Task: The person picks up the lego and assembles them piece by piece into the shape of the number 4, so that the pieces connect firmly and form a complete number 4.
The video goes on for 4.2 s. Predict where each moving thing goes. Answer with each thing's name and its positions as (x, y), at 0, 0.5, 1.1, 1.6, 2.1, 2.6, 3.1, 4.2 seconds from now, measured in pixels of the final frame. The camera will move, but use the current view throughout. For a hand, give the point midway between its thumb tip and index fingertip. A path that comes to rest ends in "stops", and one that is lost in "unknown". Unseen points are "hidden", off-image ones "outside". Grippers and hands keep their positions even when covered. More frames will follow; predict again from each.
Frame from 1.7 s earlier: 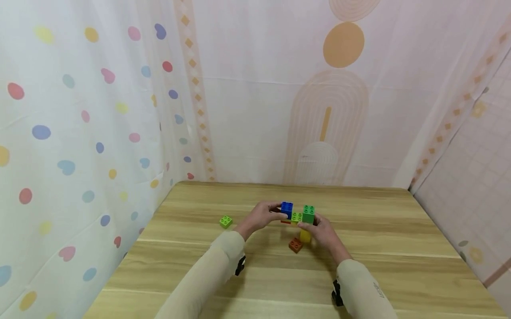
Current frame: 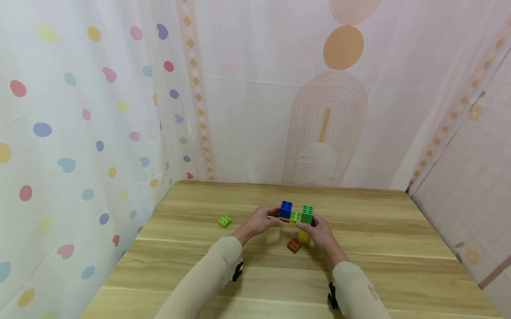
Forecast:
orange-brown lego brick: (294, 245) (294, 245) (294, 245) (294, 245) (294, 245) (293, 243) (292, 244) (279, 232)
left hand: (273, 215) (274, 211) (266, 214) (271, 231) (281, 241) (283, 244) (281, 246) (268, 232)

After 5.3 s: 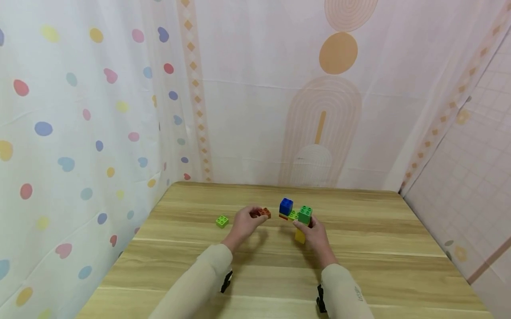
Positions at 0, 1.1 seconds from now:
orange-brown lego brick: (264, 214) (279, 197)
left hand: (254, 212) (268, 197)

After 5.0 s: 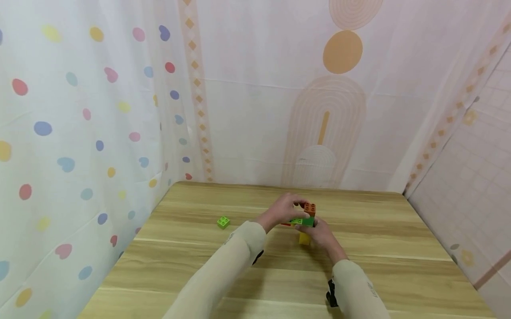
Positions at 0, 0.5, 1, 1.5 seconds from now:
left hand: (298, 210) (290, 199) (276, 191) (248, 184)

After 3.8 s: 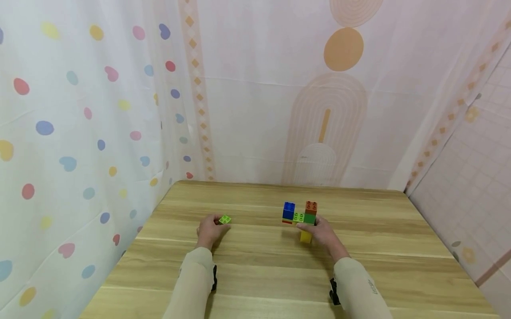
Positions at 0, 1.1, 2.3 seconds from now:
lime green lego brick: (225, 219) (229, 204) (284, 198)
left hand: (215, 221) (220, 204) (272, 198)

